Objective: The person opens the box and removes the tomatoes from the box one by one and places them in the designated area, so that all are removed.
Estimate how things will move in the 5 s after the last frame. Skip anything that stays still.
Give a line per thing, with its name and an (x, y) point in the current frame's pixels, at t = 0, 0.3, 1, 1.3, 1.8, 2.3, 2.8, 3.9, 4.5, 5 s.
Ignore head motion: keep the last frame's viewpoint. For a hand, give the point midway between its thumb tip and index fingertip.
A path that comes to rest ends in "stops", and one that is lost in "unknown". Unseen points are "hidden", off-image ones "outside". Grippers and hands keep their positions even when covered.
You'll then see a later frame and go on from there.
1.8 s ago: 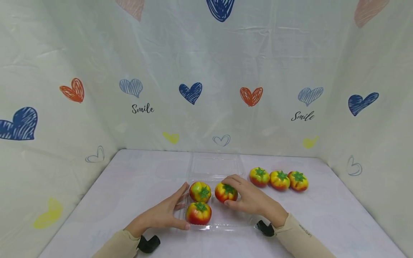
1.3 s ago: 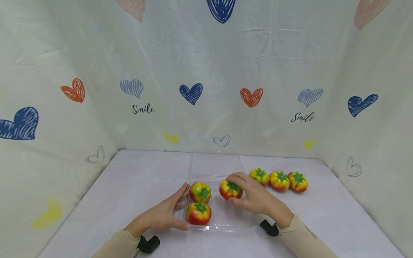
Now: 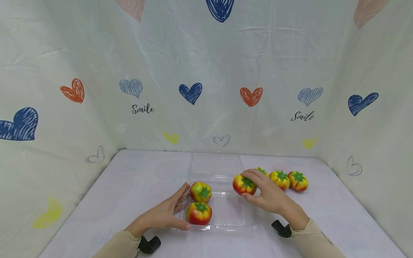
red and yellow tomato: (245, 184) (247, 184) (252, 183) (256, 182) (260, 182) (263, 184) (263, 188) (263, 193) stops
right hand: (240, 187) (242, 186) (248, 186) (251, 185) (256, 183) (259, 186) (259, 190) (259, 194) stops

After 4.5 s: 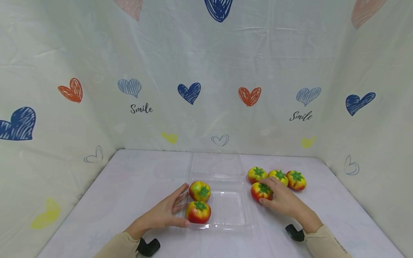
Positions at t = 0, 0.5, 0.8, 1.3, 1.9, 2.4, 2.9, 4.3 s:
right hand: (259, 193) (258, 193) (258, 193) (258, 192) (258, 191) (259, 188) (257, 188) (224, 199)

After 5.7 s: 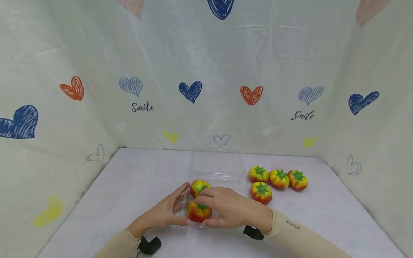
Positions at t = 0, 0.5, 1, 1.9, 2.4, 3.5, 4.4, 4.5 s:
red and yellow tomato: (199, 211) (199, 211) (200, 211) (200, 211) (202, 212) (205, 209) (213, 199) (215, 198)
right hand: (195, 217) (192, 217) (191, 217) (194, 214) (197, 216) (199, 211) (207, 201) (209, 200)

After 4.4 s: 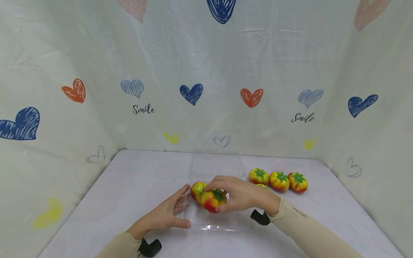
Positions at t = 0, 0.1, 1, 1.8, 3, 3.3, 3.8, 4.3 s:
red and yellow tomato: (214, 201) (215, 200) (226, 196) (247, 187) (278, 185) (281, 184) (284, 187) (286, 191)
right hand: (208, 202) (209, 202) (222, 198) (244, 189) (275, 187) (278, 186) (281, 188) (283, 191)

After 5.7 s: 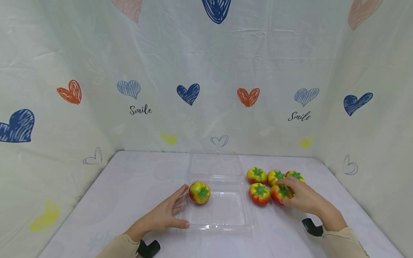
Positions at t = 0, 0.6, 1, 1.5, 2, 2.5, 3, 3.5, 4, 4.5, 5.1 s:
right hand: (278, 195) (277, 196) (277, 196) (278, 196) (278, 195) (273, 190) (268, 192) (258, 193) (243, 189) (228, 189) (214, 191)

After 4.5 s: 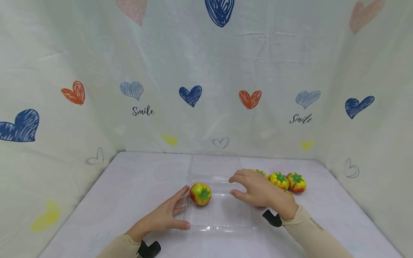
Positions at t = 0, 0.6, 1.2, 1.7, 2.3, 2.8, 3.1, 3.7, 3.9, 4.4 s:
right hand: (229, 190) (215, 192) (206, 192) (200, 194) (196, 197) stops

